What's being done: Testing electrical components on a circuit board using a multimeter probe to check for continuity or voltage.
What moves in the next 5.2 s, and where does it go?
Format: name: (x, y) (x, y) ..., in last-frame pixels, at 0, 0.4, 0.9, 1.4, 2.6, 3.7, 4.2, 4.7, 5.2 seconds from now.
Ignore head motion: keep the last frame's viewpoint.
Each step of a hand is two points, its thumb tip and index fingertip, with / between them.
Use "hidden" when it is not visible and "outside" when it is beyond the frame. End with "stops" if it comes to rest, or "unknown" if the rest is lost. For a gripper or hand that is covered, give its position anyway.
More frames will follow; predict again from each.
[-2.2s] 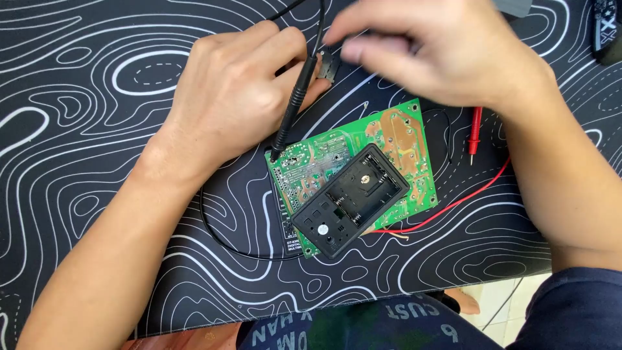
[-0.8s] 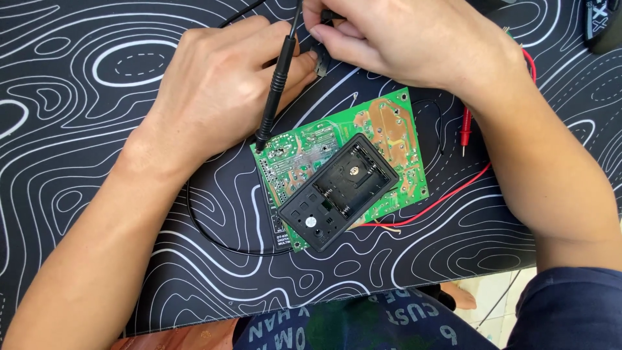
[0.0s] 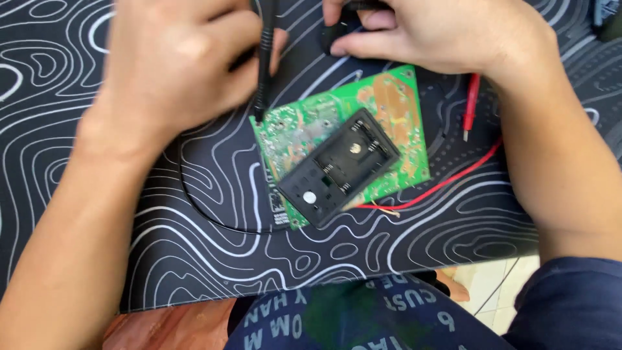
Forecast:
black plastic device case with open battery compartment: (338, 167) (338, 167) (339, 181) (341, 163) (337, 152) stops
small black square cover plate: (336, 35) (347, 83) (365, 170) (357, 163) (367, 159) stops
left hand: (282, 24)/(232, 53) (230, 91)/(212, 112) (344, 212)/(341, 159) (359, 230)/(348, 188) (368, 252)/(359, 168) (358, 227)/(350, 174) (372, 252)/(362, 156) (372, 232)/(351, 141) (369, 238)/(354, 169)

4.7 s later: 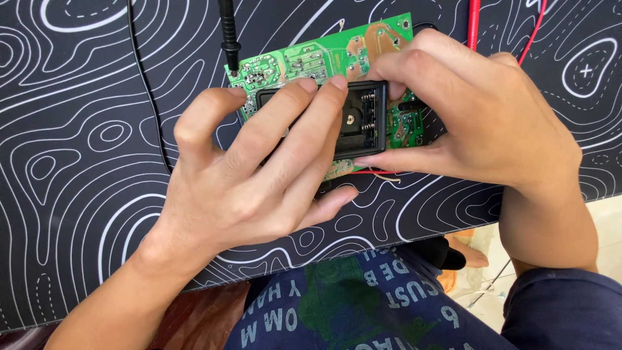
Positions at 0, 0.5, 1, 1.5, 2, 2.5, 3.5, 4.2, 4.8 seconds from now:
left hand: (361, 198)/(332, 101) (360, 206)/(339, 134) (352, 215)/(332, 140) (352, 215)/(339, 140) (356, 223)/(343, 132) (348, 229)/(333, 134) (344, 216)/(327, 132) (336, 214)/(335, 134) (348, 207)/(333, 145)

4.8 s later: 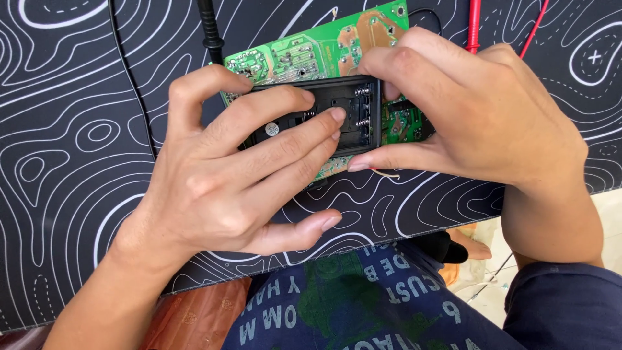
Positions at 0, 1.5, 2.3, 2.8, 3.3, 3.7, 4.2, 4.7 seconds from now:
left hand: (344, 205)/(329, 141) (362, 188)/(345, 127) (363, 137)/(332, 117) (335, 106)/(338, 120) (337, 125)/(305, 151) (340, 124)/(312, 117) (337, 114)/(303, 126) (340, 98)/(308, 119)

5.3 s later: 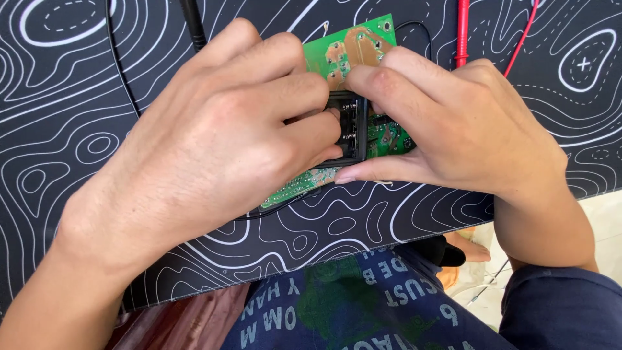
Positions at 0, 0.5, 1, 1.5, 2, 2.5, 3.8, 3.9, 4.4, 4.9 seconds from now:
black plastic device case with open battery compartment: (311, 130) (309, 133) (309, 137) (307, 133) (308, 122) (321, 104) (342, 71) (345, 70) (341, 69) (341, 81)
left hand: (324, 100)/(282, 151) (319, 97)/(283, 144) (336, 128)/(291, 171) (316, 118)/(285, 167) (312, 109)/(277, 157) (297, 92)/(260, 140) (330, 76)/(285, 121) (331, 75)/(286, 121) (335, 74)/(288, 115) (331, 79)/(292, 55)
right hand: (340, 184)/(356, 72) (340, 183)/(356, 73) (346, 184)/(355, 72) (334, 180)/(348, 66) (329, 171)/(358, 62) (321, 158)/(384, 58) (353, 130)/(418, 59) (356, 129)/(408, 71) (354, 141)/(413, 74) (344, 147)/(394, 73)

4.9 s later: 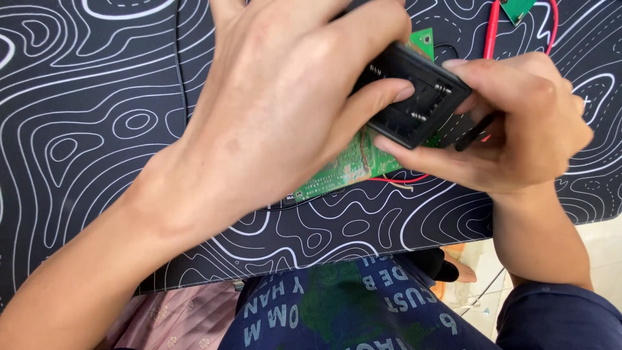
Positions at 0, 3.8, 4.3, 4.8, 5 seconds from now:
black plastic device case with open battery compartment: (394, 86) (330, 142) (326, 137) stops
small black square cover plate: (413, 98) (356, 135) stops
tiny silver screw: hidden hidden hidden (337, 80) (352, 121)
left hand: (397, 80)/(375, 52) (304, 171)/(302, 87) (309, 170)/(290, 94) (310, 174)/(295, 90) (316, 172)/(294, 87)

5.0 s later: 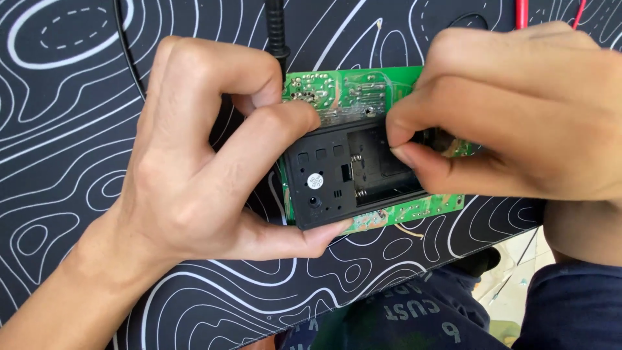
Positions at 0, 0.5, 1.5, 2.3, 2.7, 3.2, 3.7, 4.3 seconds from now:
small black precision screwdriver: hidden hidden (469, 138) (466, 142) (453, 145) (431, 131) (440, 157) (437, 162)
tiny silver screw: (391, 148) (392, 141) (383, 141) (381, 144) (380, 143) (381, 139) (388, 148) (384, 146)

